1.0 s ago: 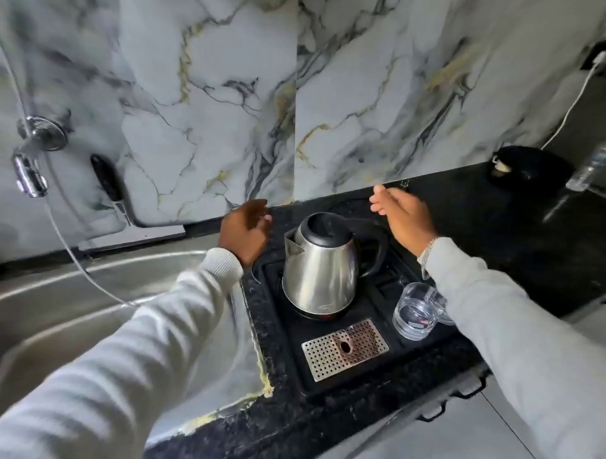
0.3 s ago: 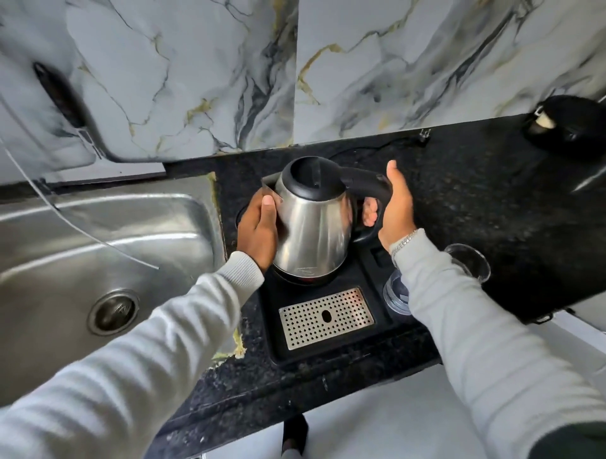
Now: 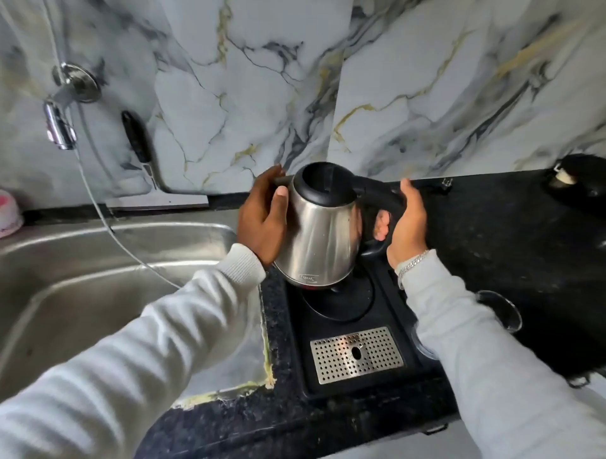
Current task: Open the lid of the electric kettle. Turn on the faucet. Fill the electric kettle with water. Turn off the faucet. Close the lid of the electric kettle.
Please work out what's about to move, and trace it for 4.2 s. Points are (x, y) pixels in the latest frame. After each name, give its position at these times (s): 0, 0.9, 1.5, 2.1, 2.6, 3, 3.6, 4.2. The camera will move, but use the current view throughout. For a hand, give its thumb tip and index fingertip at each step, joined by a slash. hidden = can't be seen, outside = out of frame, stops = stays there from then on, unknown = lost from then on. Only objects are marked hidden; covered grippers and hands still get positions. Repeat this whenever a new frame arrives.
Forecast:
stainless steel electric kettle: (320, 230) (69, 247) (88, 224) (90, 213) (89, 212) (94, 217) (109, 223) (145, 241)
black kettle lid: (325, 183) (325, 183) (325, 183) (325, 183) (325, 183) (325, 183) (74, 169) (139, 189)
chrome faucet knob: (60, 128) (60, 128) (60, 128) (69, 137) (62, 130) (58, 123) (63, 131) (63, 131)
left hand: (283, 189)/(287, 175) (98, 188)/(115, 146) (7, 136)/(25, 124) (61, 145)/(67, 146) (68, 138)/(70, 137) (73, 124)/(59, 127) (70, 181)/(56, 146) (57, 206)/(107, 202)
right hand: (401, 180)/(387, 216) (171, 202)/(151, 224) (164, 184)/(154, 208) (154, 174)/(150, 199) (153, 172)/(147, 196) (154, 172)/(150, 197) (166, 166)/(166, 196) (229, 173)/(218, 200)

